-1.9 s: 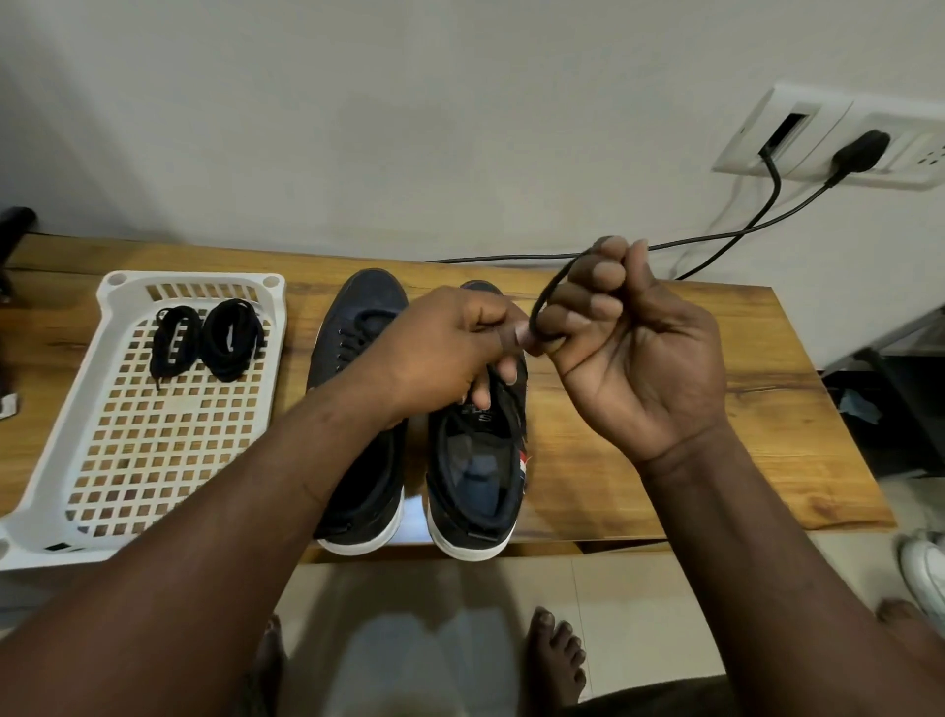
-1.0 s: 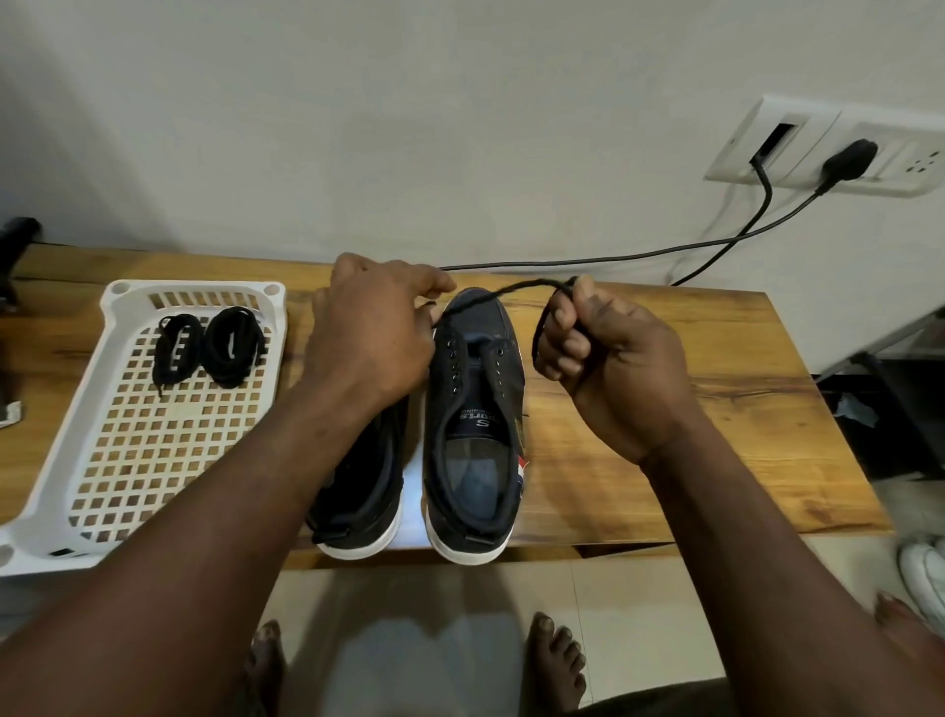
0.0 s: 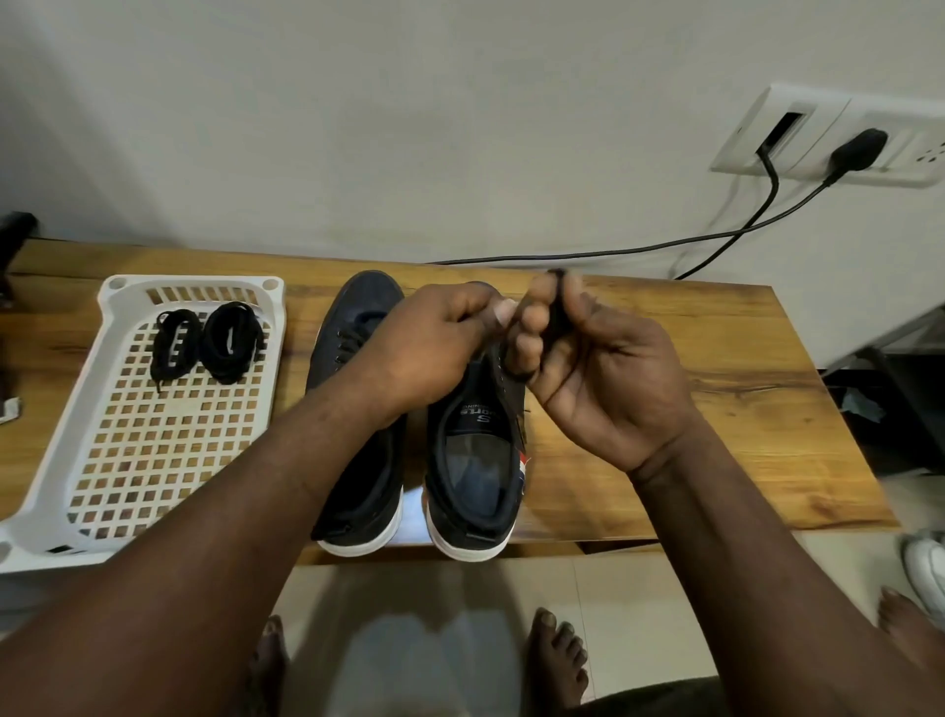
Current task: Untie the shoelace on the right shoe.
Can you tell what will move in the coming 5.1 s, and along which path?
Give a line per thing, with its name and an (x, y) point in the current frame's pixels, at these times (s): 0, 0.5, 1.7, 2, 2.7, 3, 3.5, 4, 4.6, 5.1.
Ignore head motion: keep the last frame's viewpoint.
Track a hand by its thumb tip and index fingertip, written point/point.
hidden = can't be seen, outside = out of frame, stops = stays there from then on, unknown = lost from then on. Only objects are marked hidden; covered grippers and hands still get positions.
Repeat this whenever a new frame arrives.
loose black shoelace: (555, 303) (574, 302) (556, 296) (498, 349) (578, 294) (524, 364) (554, 305) (514, 345) (525, 337) (501, 351)
left hand: (511, 307)/(504, 343) (535, 337)/(524, 351) (524, 334)/(510, 351) (506, 297)/(484, 303) (532, 354)/(524, 373) (507, 324)/(509, 326) (502, 316)/(507, 343) (497, 295)/(499, 313) (496, 299)/(516, 294) (468, 303)/(476, 303)
right hand: (557, 282)/(527, 293) (661, 261)/(550, 262) (628, 257)/(509, 276) (529, 282)/(451, 365) (647, 248)/(533, 256) (536, 287)/(478, 370) (588, 250)/(537, 253) (542, 278)/(470, 354) (519, 295)/(508, 328) (490, 286)/(462, 328)

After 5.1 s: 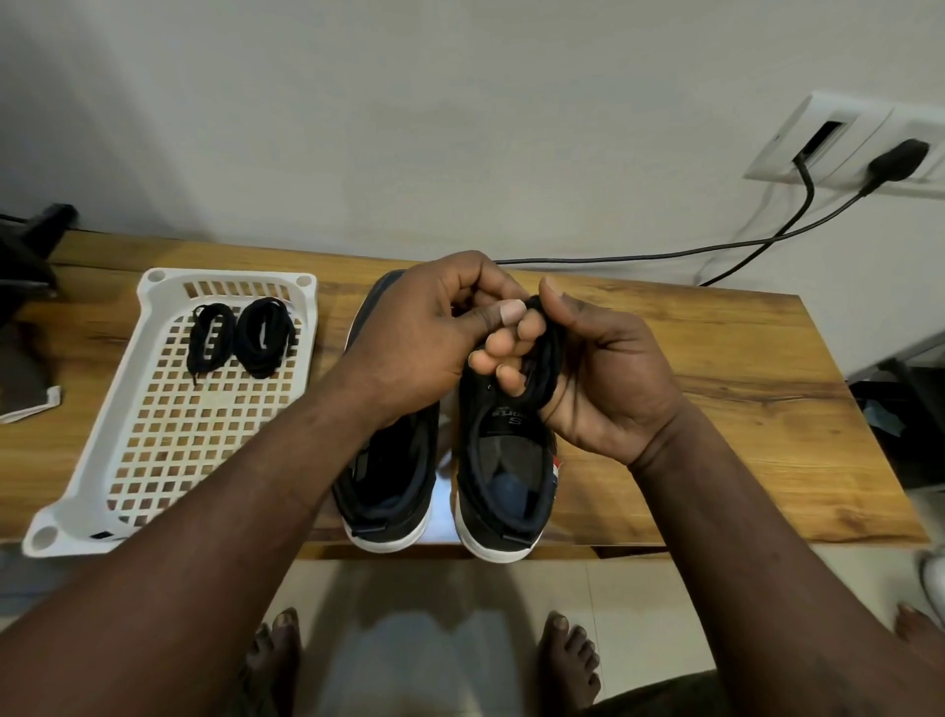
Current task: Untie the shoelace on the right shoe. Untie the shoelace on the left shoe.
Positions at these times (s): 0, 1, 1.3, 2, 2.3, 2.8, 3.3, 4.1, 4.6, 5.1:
loose black shoelace: (543, 355) (450, 329) (334, 341) (134, 448) (139, 462) (136, 467) (133, 458) (130, 443) stops
black shoelace threaded in sneaker: (368, 395) (368, 395) (368, 395) (368, 395) (368, 395) (368, 395) (372, 397) (377, 400) (402, 396) (414, 369)
left hand: (509, 305)/(517, 305) (426, 290)/(420, 298) (334, 305)/(322, 311) (142, 413)/(123, 399) (141, 421)/(124, 384) (136, 422)/(102, 381) (240, 368)/(234, 372) (386, 373)/(378, 358) (403, 406)/(402, 355) (362, 321)/(376, 306)
right hand: (536, 290)/(511, 331) (465, 296)/(482, 297) (353, 309)/(381, 305) (145, 445)/(160, 412) (148, 439)/(163, 404) (162, 428)/(173, 386) (251, 364)/(237, 358) (403, 361)/(406, 359) (429, 377)/(439, 364) (482, 365)/(475, 375)

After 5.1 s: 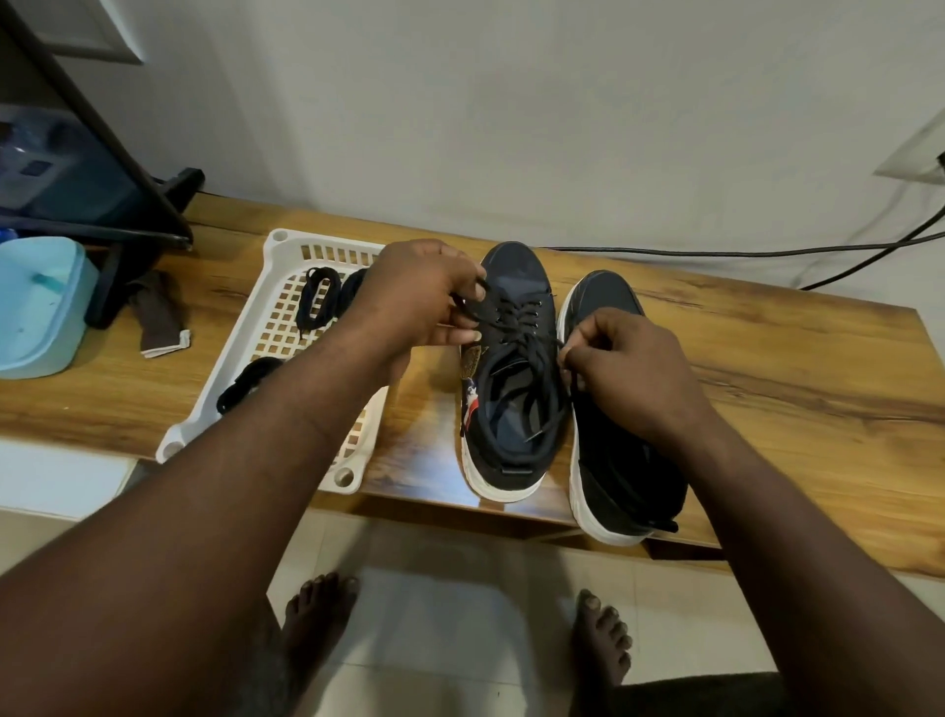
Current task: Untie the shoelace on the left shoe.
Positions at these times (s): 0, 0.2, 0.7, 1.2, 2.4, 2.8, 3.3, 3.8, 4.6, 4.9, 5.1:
black shoelace threaded in sneaker: (515, 343) (524, 345) (549, 375) (504, 332) (507, 322) (503, 318) (515, 307) (508, 329) (513, 319) (509, 333) (504, 332)
left hand: (467, 294)/(480, 280) (474, 293)/(502, 269) (562, 351)/(509, 370) (495, 253)/(486, 277) (447, 302)/(441, 307) (430, 189)/(428, 199) (503, 329)/(503, 319) (510, 344)/(497, 342) (497, 304)/(484, 298) (500, 335)/(502, 333) (491, 325)/(499, 331)
right hand: (576, 347)/(569, 356) (589, 330)/(579, 326) (591, 348)/(562, 342) (583, 352)/(553, 349) (698, 274)/(680, 268) (535, 317)/(540, 318) (591, 266)/(589, 272) (518, 352)/(519, 334) (613, 276)/(638, 248) (520, 335)/(521, 322) (517, 335)/(519, 325)

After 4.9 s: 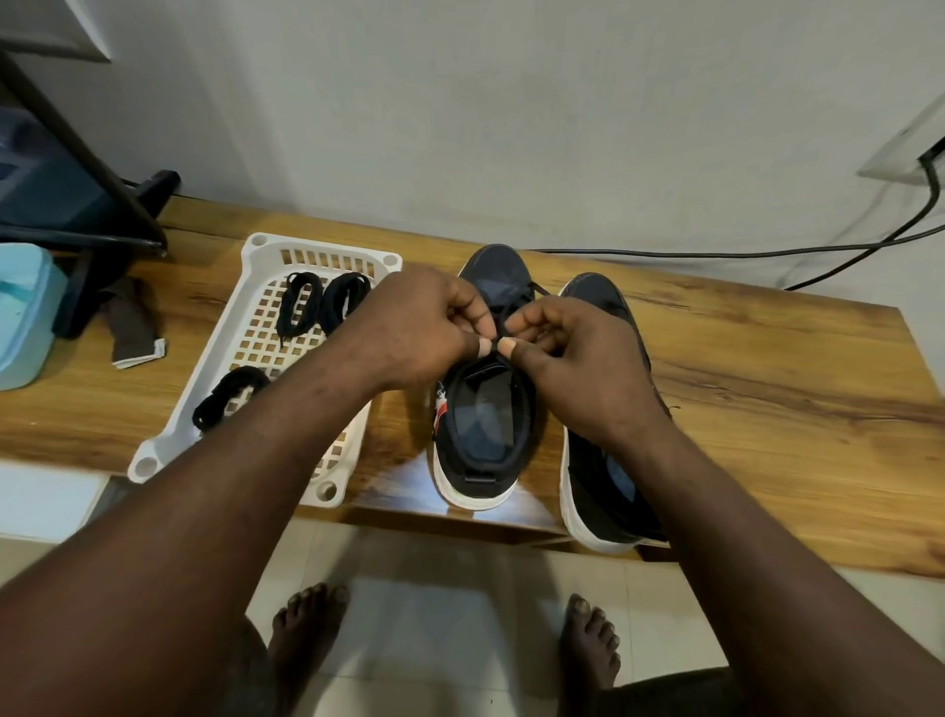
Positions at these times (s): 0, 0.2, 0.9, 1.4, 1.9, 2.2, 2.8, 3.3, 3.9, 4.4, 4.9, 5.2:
black shoelace threaded in sneaker: (495, 340) (490, 339) (499, 326) (495, 325) (472, 329) (473, 331) (502, 332) (511, 337) (503, 335) (494, 340) (500, 349) (484, 336)
black sneaker with lace: (486, 378) (486, 378) (480, 382) (479, 388) (465, 398) (473, 392) (480, 391) (485, 392) (484, 387) stops
left hand: (486, 341)/(488, 339) (477, 331)/(485, 338) (470, 317)/(489, 303) (459, 330)/(454, 316) (399, 232)/(420, 299) (333, 288)/(352, 282) (467, 340)/(456, 328) (474, 339)/(473, 326) (493, 334)/(500, 308) (486, 341)/(494, 329) (496, 330)/(492, 331) (471, 312)/(465, 308)
right hand: (506, 341)/(507, 328) (503, 341)/(505, 331) (528, 333)/(532, 309) (522, 327)/(525, 323) (536, 330)/(522, 347) (568, 314)/(544, 322) (543, 341)/(552, 310) (639, 238)/(632, 205) (505, 345)/(531, 290) (508, 355)/(519, 334) (519, 351)/(523, 354) (522, 348)/(525, 353)

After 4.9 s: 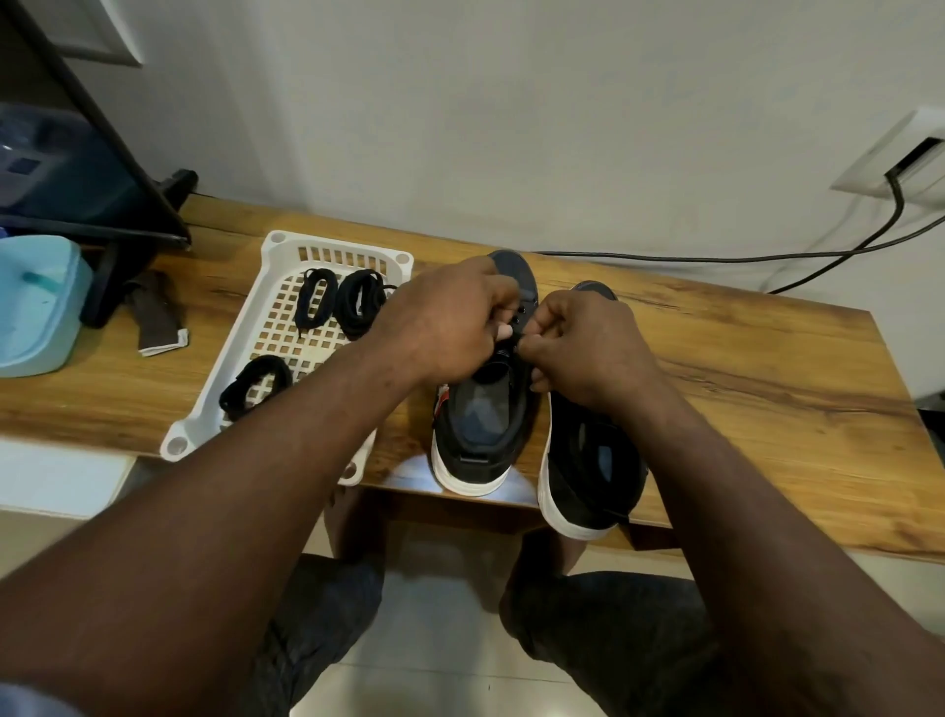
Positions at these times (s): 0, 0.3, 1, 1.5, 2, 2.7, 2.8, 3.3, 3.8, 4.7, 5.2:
black shoelace threaded in sneaker: (509, 340) (495, 328) (489, 345) (489, 343) (491, 332) (499, 334) (476, 324) (491, 339) (484, 325) (476, 333) (461, 338)
left hand: (506, 323)/(502, 323) (482, 306)/(478, 302) (492, 326)/(480, 315) (487, 323)/(476, 326) (506, 295)/(487, 282) (497, 298)/(502, 305) (480, 259)/(489, 263) (489, 303)/(486, 313) (456, 322)/(454, 327) (440, 334)/(441, 338) (444, 332)/(445, 335)
right hand: (527, 342)/(530, 344) (530, 339)/(532, 344) (517, 342)/(522, 346) (519, 337)/(526, 346) (522, 336)/(526, 343) (526, 337)/(527, 344) (525, 336)/(526, 343) (523, 337)/(524, 344) (519, 336)/(513, 317) (496, 312)/(499, 332) (468, 342)/(462, 318)

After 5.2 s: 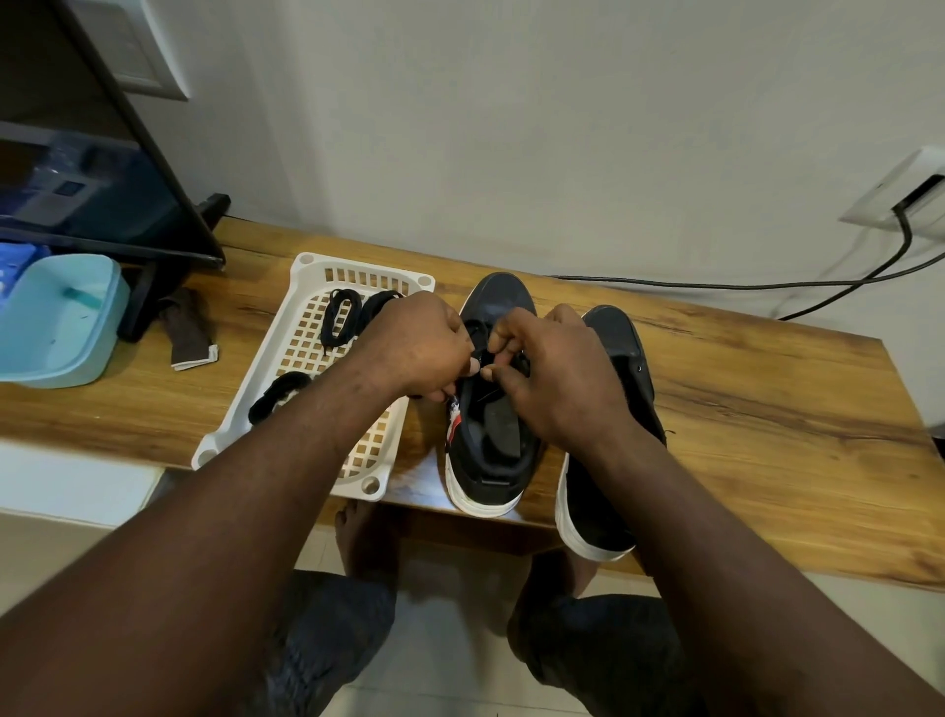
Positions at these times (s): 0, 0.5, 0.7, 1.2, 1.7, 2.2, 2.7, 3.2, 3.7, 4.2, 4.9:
black shoelace threaded in sneaker: (483, 359) (508, 348) (485, 351) (515, 349) (499, 351) (492, 354) (513, 352) stops
black sneaker with lace: (492, 395) (495, 394) (492, 394) (499, 393) (499, 394) (498, 394) (498, 393) (500, 393) (501, 394) (509, 392) (510, 391)
left hand: (467, 353)/(468, 356) (478, 359)/(475, 356) (477, 361)/(474, 363) (486, 364)/(479, 366) (483, 365)/(475, 361) (481, 362)/(477, 361) (488, 358)/(497, 337) (509, 352)/(506, 337) (511, 346)/(507, 336) (497, 328)/(505, 322) (519, 344)/(521, 328)
right hand: (490, 363)/(485, 340) (529, 311)/(533, 305) (492, 357)/(503, 342) (581, 277)/(582, 281) (523, 332)/(525, 336) (498, 366)/(504, 360) (580, 310)/(576, 309) (519, 356)/(534, 352) (530, 357)/(543, 360) (560, 353)/(573, 382) (533, 353)/(554, 380)

